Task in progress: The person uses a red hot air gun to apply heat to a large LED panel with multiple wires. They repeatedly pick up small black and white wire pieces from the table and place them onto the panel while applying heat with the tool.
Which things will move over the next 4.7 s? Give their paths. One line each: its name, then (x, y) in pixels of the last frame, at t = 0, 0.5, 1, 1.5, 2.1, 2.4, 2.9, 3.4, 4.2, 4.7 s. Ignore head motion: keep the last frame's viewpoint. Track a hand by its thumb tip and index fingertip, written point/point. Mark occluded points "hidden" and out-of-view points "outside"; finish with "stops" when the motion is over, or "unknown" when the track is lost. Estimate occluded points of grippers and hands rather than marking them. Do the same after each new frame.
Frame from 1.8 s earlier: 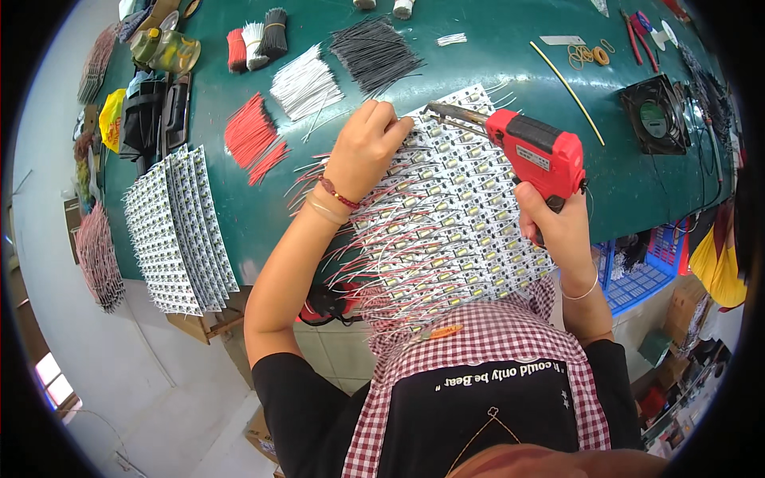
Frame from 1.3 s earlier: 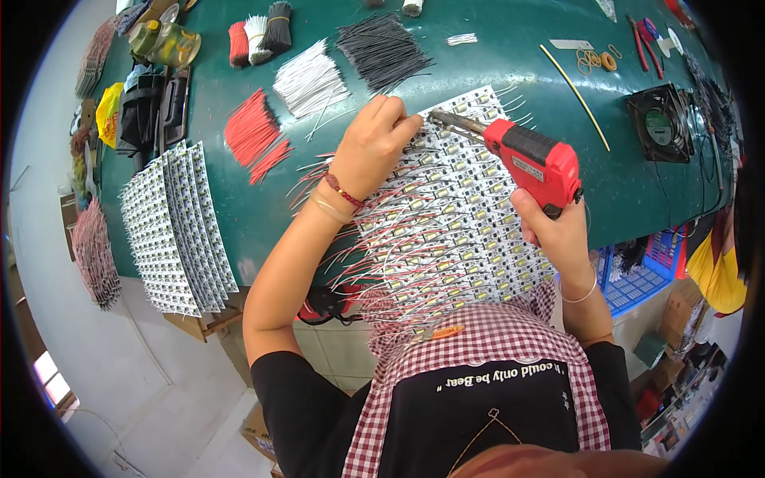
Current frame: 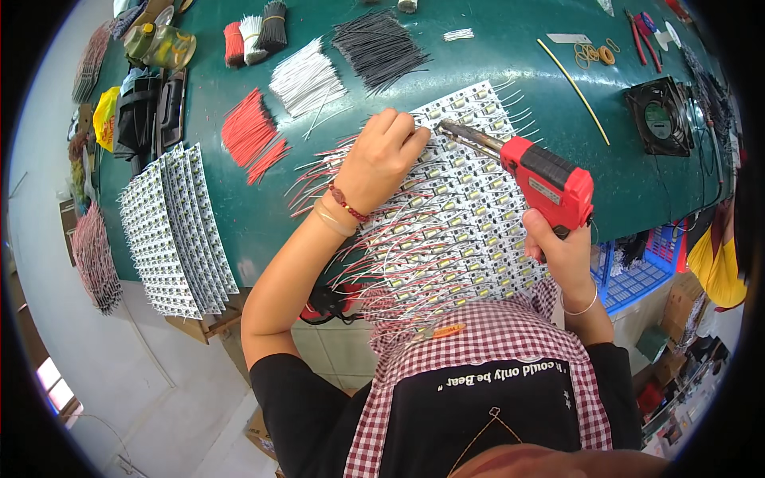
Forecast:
red soldering gun: (549, 184) (551, 188) (563, 200) (553, 206) (556, 207) (547, 205) (572, 206) (561, 217) (564, 221) (584, 236)
left hand: (408, 147)/(425, 133) (409, 149)/(425, 135) (414, 163)/(434, 147) (414, 166)/(433, 150) (418, 166)/(434, 152) (419, 166)/(434, 151) (419, 165)/(429, 154) (423, 180)/(442, 165) (427, 178)/(442, 166) (423, 184)/(443, 169)
right hand: (521, 216)/(526, 206) (525, 215)/(528, 211) (537, 225)/(537, 214) (526, 237)/(529, 221) (528, 237)/(531, 222) (522, 235)/(525, 222) (543, 238)/(546, 232) (538, 246)/(536, 237) (531, 253)/(537, 233) (554, 265)/(552, 266)

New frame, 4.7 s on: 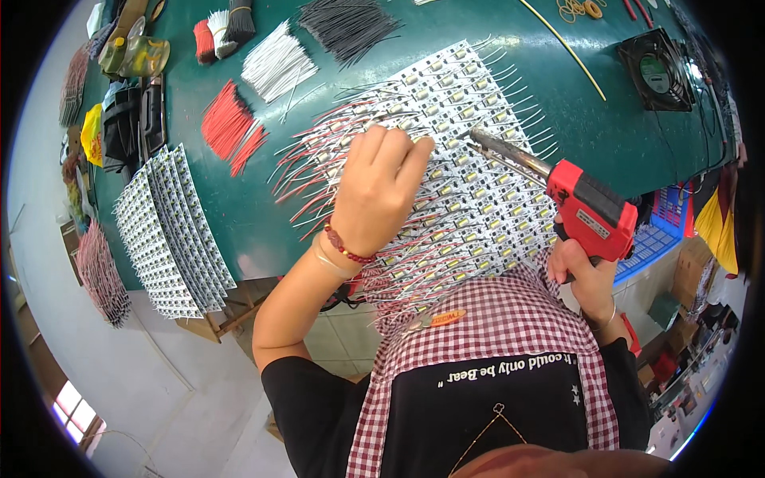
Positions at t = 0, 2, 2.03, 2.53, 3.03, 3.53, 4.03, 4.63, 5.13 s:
red soldering gun: (592, 209) (565, 232) (565, 232) (562, 234) (569, 237) (553, 229) (562, 233) (554, 243) (560, 245)
left hand: (407, 159)/(426, 141) (428, 176)/(443, 164) (429, 177)/(442, 164) (426, 175)/(442, 163) (421, 170)/(436, 162) (421, 169)/(438, 160) (419, 169)/(436, 158) (433, 185)/(449, 171) (435, 186)/(451, 171)
right hand: (560, 241)/(558, 243) (541, 254)/(540, 265) (541, 253)/(540, 265) (529, 265)/(527, 250) (534, 265)/(531, 257) (524, 253)/(523, 248) (529, 261)/(525, 247) (527, 263)/(528, 262) (533, 262)/(531, 269)

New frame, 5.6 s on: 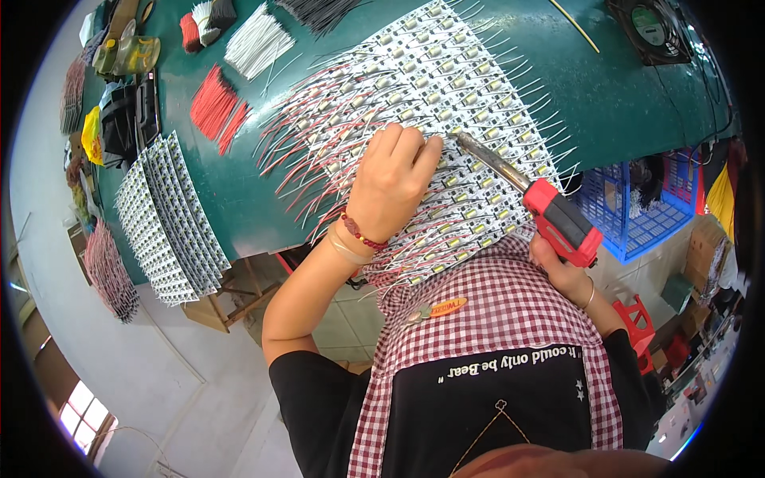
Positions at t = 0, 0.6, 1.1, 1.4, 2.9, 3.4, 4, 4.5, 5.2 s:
red soldering gun: (562, 222) (563, 222) (573, 225) (574, 227) (566, 239) (578, 239) (570, 245) (563, 245) (572, 249)
left hand: (420, 159)/(437, 141) (425, 159)/(439, 143) (426, 158)/(437, 144) (427, 158)/(433, 145) (432, 175)/(443, 160) (419, 171)/(432, 156) (433, 184)/(448, 170) stops
right hand: (534, 243)/(535, 250) (531, 244)/(532, 244) (542, 242)/(539, 251) (539, 247)/(537, 244) (529, 263)/(531, 251) (538, 260)/(535, 258) (534, 266)/(534, 261) (530, 268)/(532, 257) (536, 271)/(537, 265)

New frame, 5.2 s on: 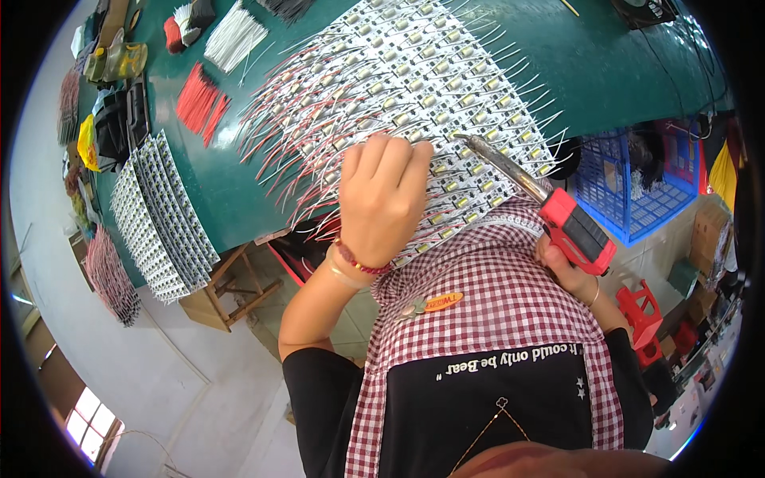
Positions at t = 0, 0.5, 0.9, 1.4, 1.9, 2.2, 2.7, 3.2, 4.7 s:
red soldering gun: (577, 231) (571, 238) (574, 240) (585, 242) (573, 250) (569, 250) (567, 250) (581, 246) (572, 257)
left hand: (411, 161)/(427, 147) (432, 171)/(444, 158) (433, 171)/(443, 159) (392, 200)/(401, 178) (442, 183)/(452, 176) stops
right hand: (539, 256)/(540, 250) (540, 262)/(542, 253) (539, 264)/(542, 256) (545, 265)/(547, 262) (540, 271)/(545, 265) (538, 269)/(544, 259) (539, 270)/(544, 258) (545, 267)/(546, 264) (541, 273)/(544, 256)

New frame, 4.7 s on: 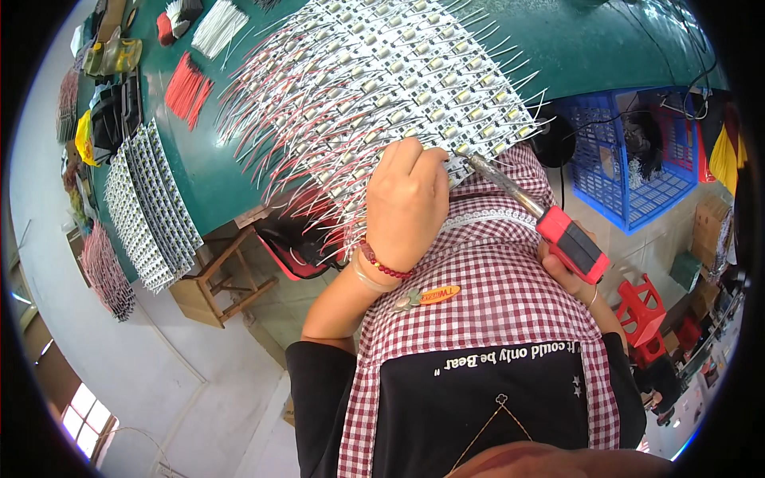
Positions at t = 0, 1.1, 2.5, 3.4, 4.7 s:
red soldering gun: (573, 244) (613, 190) (581, 232) (580, 247) (582, 97)
large LED panel with wires: (391, 87) (391, 87) (391, 87) (391, 87) (369, 78)
right hand: (540, 262)/(543, 243) (591, 211)/(578, 175) (551, 256)/(550, 253) (546, 267)/(550, 259) (575, 124)/(544, 110)

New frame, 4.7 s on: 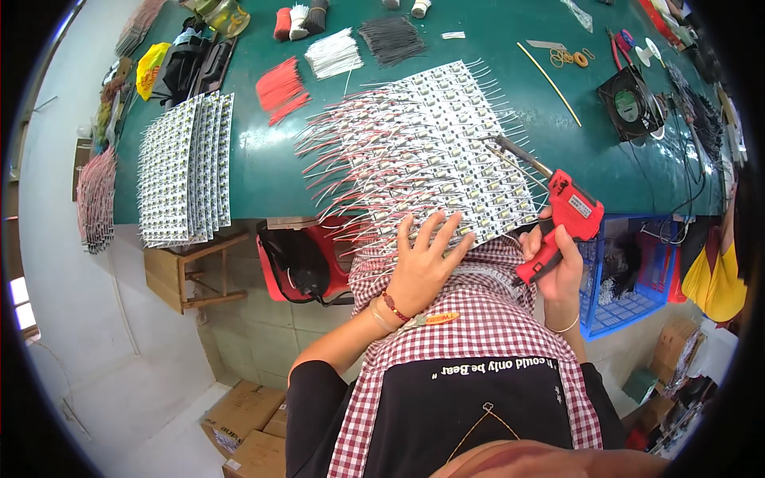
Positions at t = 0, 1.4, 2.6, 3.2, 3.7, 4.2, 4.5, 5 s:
red soldering gun: (573, 208) (587, 200) (613, 195) (617, 184) (540, 117) (526, 155) (549, 134) (537, 146)
small bunch of red wires: hidden (293, 106) (260, 105) (268, 118) (489, 170) (497, 180) stops
left hand: (450, 254)/(471, 236) (290, 102)/(284, 95) (261, 101)/(271, 94) (282, 110)/(294, 105) (477, 176)/(484, 184) (488, 184)/(491, 188) stops
right hand: (563, 225)/(545, 213) (575, 218)/(558, 203) (598, 212)/(586, 191) (601, 201)/(587, 176) (514, 156)/(510, 147) (499, 186)/(509, 166) (515, 168)/(522, 155) (505, 184)/(510, 165)

